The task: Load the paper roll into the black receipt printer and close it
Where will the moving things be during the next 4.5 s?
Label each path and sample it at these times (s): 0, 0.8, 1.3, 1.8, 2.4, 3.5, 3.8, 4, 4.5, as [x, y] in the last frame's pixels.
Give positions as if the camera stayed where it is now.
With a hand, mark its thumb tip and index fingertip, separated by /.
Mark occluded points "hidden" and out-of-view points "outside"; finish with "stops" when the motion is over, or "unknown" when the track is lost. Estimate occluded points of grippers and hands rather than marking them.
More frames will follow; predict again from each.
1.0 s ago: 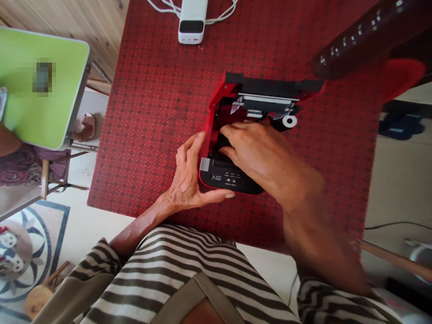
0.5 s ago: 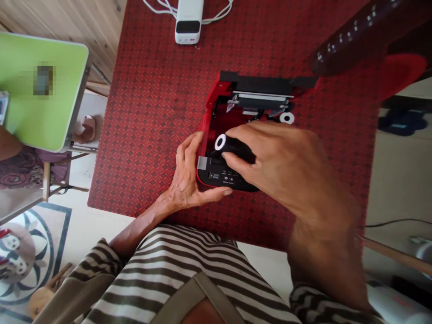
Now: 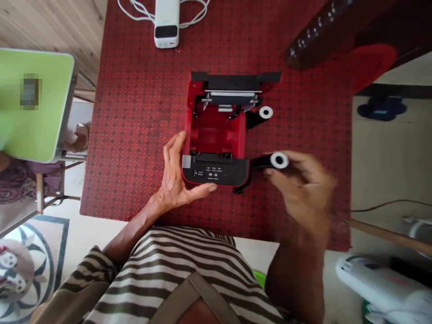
black-wrapped paper roll with white ends: [269, 162] [252, 160] stops
black-wrapped paper roll with white ends: [261, 116] [261, 116] [286, 113] [273, 158] [212, 136] stops
left hand: [217, 198]/[184, 134] [214, 198]/[182, 134] [216, 198]/[184, 133] [227, 219]/[199, 140] [210, 173]/[213, 156] [210, 158]/[208, 153] [213, 164]/[214, 160] [208, 170]/[214, 168] [212, 178]/[212, 173]
right hand: [260, 164]/[271, 154] [268, 143]/[272, 131] [266, 121]/[278, 113] [253, 172]/[249, 140] [216, 138]/[205, 139] [215, 161]/[203, 157] [226, 162]/[214, 165] [228, 169]/[214, 167] [266, 112]/[285, 49]

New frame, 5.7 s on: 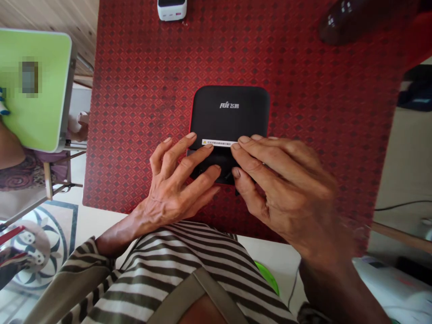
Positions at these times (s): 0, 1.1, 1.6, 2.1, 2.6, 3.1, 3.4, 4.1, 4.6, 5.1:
black-wrapped paper roll with white ends: [220, 131] [220, 131] [220, 131] [220, 131] [220, 131] [210, 134] [214, 132] [294, 110] [273, 108] [274, 108]
black and red receipt printer with hinged lid: [228, 134] [229, 136] [229, 136] [230, 125] [230, 119] stops
left hand: [214, 182]/[219, 173] [190, 156]/[187, 137] [193, 150]/[191, 133] [192, 151]/[189, 132] [190, 154]/[189, 130] [199, 175]/[191, 128] [201, 173]/[193, 132] [194, 174]/[190, 127] [194, 172]/[191, 128] [193, 170]/[190, 126]
right hand: [236, 168]/[219, 146] [246, 184]/[262, 165] [244, 185]/[251, 165] [245, 184]/[247, 167] [255, 156]/[234, 139] [214, 133]/[212, 141] [212, 136]/[210, 136] [269, 116]/[283, 107] [257, 120]/[256, 105] [256, 172]/[259, 148]

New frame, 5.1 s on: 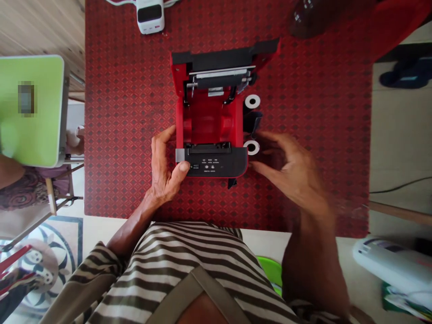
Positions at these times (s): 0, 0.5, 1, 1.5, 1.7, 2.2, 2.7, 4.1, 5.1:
black-wrapped paper roll with white ends: [250, 148] [355, 185] [206, 128] [202, 128] [201, 126] [204, 129] stops
black and red receipt printer with hinged lid: [212, 117] [212, 117] [212, 117] [212, 117] [212, 117] [212, 117] [212, 117] [212, 117] [212, 129]
left hand: [183, 168]/[177, 128] [180, 172]/[173, 127] [207, 191]/[198, 155] [210, 164]/[203, 145] [203, 159]/[202, 147] [198, 153]/[207, 142] [198, 152]/[210, 148] [215, 183]/[216, 167] [211, 182]/[219, 168]
right hand: [248, 165]/[248, 141] [317, 199]/[298, 163] [214, 130]/[205, 134] [208, 121]/[203, 134] [210, 122]/[197, 133] [216, 143]/[201, 153] [218, 145]/[212, 158] [245, 64]/outside [222, 169]/[213, 139]

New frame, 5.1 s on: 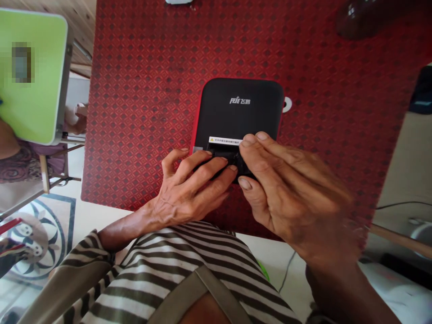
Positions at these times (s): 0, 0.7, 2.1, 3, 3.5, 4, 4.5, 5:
black-wrapped paper roll with white ends: [230, 127] [230, 127] [230, 127] [226, 128] [249, 150] [271, 169] stops
black-wrapped paper roll with white ends: [286, 105] [286, 105] [286, 105] [286, 105] [286, 105] [286, 105] [286, 105] [340, 99]
black and red receipt printer with hinged lid: [238, 129] [242, 114] stops
left hand: [225, 186]/[237, 173] [199, 158]/[193, 131] [196, 154]/[191, 128] [186, 147]/[193, 122] [184, 148]/[194, 123] [182, 145]/[194, 123] [182, 144]/[194, 123] [177, 144]/[191, 122]
right hand: [240, 173]/[238, 140] [273, 185]/[294, 153] [283, 170]/[289, 148] [223, 128]/[218, 131] unknown

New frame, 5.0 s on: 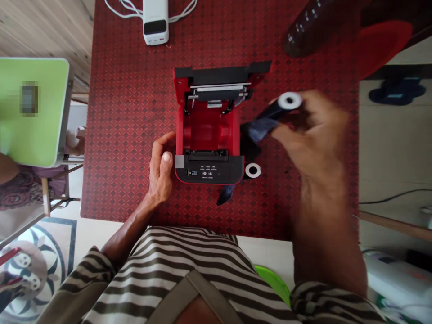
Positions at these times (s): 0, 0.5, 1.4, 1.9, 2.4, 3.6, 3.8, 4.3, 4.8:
black-wrapped paper roll with white ends: [281, 108] [268, 131] [228, 166] [213, 172] [211, 172] [197, 185] [190, 184] [192, 186] [192, 177]
left hand: [162, 155]/[175, 136] [227, 202]/[190, 144] [190, 210]/[180, 192] [206, 212]/[191, 193] [192, 205]/[179, 199] [222, 207]/[192, 204] [218, 206]/[187, 205] [223, 212]/[187, 213] [222, 201]/[192, 206]
right hand: [255, 117]/[263, 109] [247, 149]/[246, 126] [217, 203]/[228, 156] [199, 214]/[215, 172] [204, 224]/[224, 166] [191, 223]/[200, 171] [189, 219]/[188, 169] [197, 203]/[189, 171] unknown

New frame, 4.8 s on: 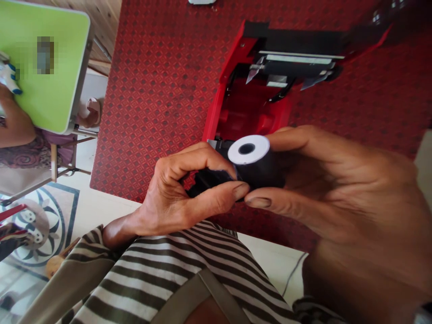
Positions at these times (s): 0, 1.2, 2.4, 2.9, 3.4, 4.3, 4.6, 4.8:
black-wrapped paper roll with white ends: [255, 163] [248, 123] [233, 129] [238, 126] [238, 126] hidden hidden hidden
black and red receipt printer with hinged lid: [261, 103] [261, 103] [261, 103] [261, 103] [261, 103] [253, 127] stops
left hand: [284, 199]/[233, 198] [227, 190]/[230, 161] [233, 168]/[235, 154] [219, 163]/[235, 154] [229, 162]/[239, 158] [236, 160]/[231, 138] [228, 156]/[232, 132] [227, 169]/[229, 135]

